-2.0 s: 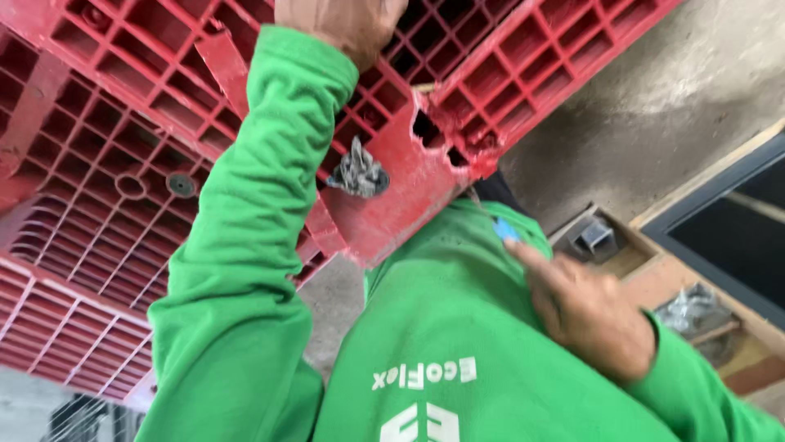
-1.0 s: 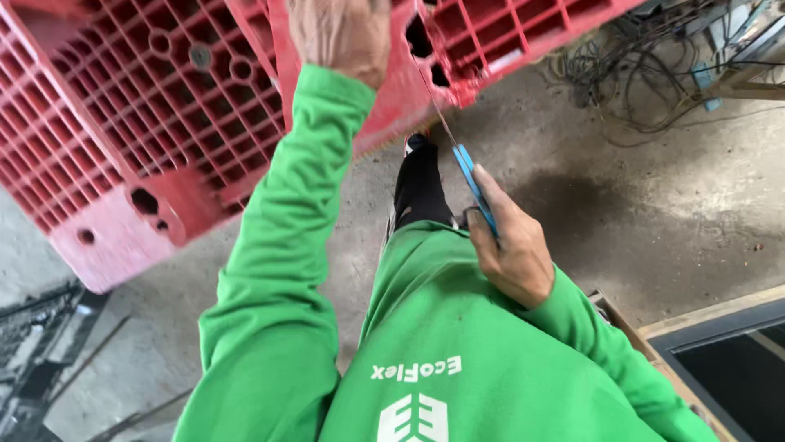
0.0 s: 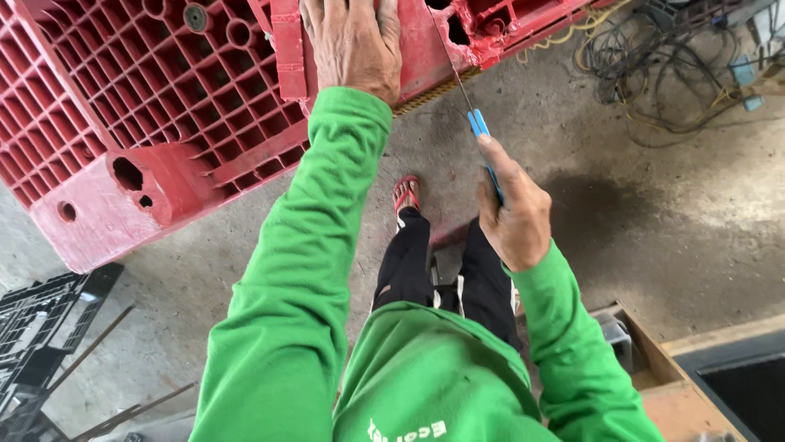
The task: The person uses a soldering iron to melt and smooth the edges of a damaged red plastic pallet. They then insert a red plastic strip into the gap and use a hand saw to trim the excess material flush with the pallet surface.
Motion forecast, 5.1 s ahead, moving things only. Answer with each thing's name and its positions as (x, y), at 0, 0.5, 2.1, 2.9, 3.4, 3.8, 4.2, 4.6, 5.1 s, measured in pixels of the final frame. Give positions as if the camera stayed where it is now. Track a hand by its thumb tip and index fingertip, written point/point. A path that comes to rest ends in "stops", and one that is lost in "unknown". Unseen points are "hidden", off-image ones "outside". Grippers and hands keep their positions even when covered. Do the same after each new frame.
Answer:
hand saw with blue handle: (478, 126) (474, 105) (459, 111) (478, 145) (479, 138) (485, 168) (486, 129) (467, 107) (466, 103)
right hand: (490, 183)/(491, 145) (486, 162)/(481, 119) (479, 169)/(478, 127) (484, 189)/(491, 154) (487, 187)/(485, 155) (489, 181)/(489, 157) (482, 181)/(478, 147) (485, 180)/(489, 138) (485, 187)/(485, 143)

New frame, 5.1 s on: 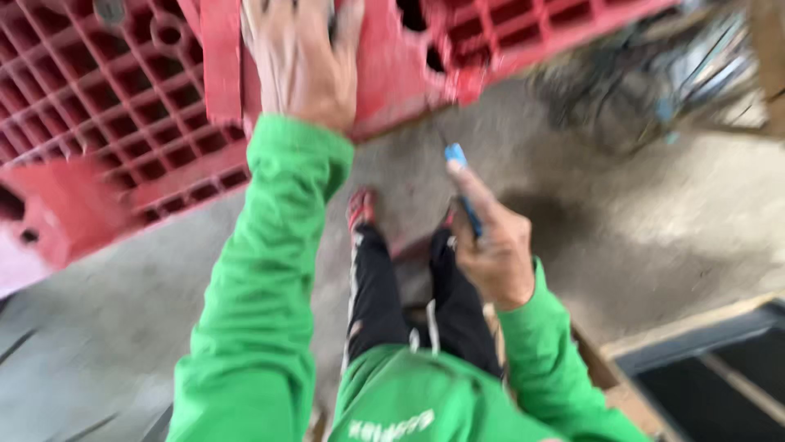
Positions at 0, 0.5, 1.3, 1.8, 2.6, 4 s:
hand saw with blue handle: (455, 156) (532, 284) (487, 180) (477, 142) (463, 152) (478, 159)
left hand: (364, 41)/(344, 8) (356, 35)/(335, 7) (358, 21)/outside (363, 18)/outside (352, 7)/outside outside
right hand: (472, 235)/(473, 194) (532, 321)/(535, 268) (502, 216)/(501, 173) (493, 182)/(489, 138) (483, 209)/(481, 165) (505, 198)/(493, 153)

